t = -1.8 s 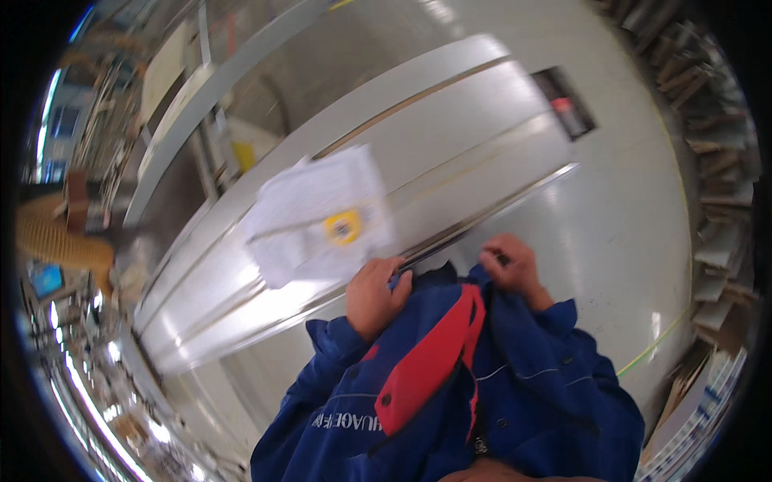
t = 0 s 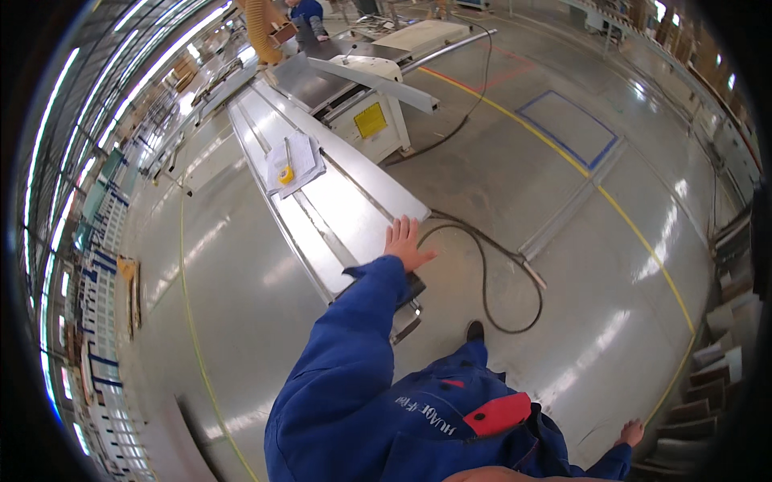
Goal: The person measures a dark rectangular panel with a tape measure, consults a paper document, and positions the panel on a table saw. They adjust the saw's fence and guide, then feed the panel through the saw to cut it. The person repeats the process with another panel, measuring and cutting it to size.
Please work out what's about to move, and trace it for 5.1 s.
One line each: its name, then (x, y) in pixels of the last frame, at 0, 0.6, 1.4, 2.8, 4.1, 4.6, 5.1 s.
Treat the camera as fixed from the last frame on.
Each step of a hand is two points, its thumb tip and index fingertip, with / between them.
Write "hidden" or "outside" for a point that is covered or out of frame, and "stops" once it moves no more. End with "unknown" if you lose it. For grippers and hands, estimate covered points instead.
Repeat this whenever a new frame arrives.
long silver sliding saw table: hidden (308, 165) (311, 162) (322, 145) (315, 129) stops
right hand: (638, 420)/(636, 418) (567, 329)/(569, 330) (571, 320)/(570, 326) (565, 304)/(570, 307) (565, 232)/(567, 235) stops

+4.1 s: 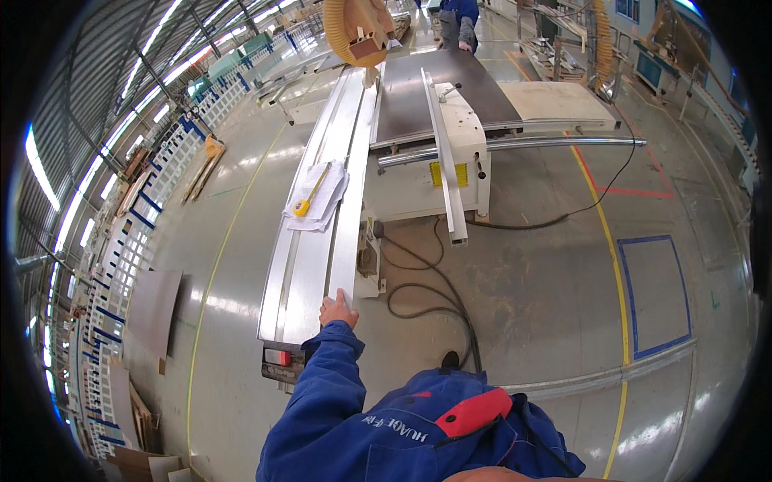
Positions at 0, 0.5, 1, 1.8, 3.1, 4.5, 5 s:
long silver sliding saw table: (323, 193) (325, 193) (325, 193) (330, 188) (336, 172) (328, 185) (324, 189)
left hand: (355, 313)/(338, 289) (354, 314)/(338, 289) (355, 314)/(339, 289) (352, 323)/(337, 297) (356, 325)/(341, 325) stops
right hand: (529, 416)/(531, 419) (524, 419)/(523, 421) (525, 420)/(525, 423) (516, 424)/(519, 424) (537, 275)/(538, 281) (535, 279)/(536, 283) (525, 265)/(527, 271)

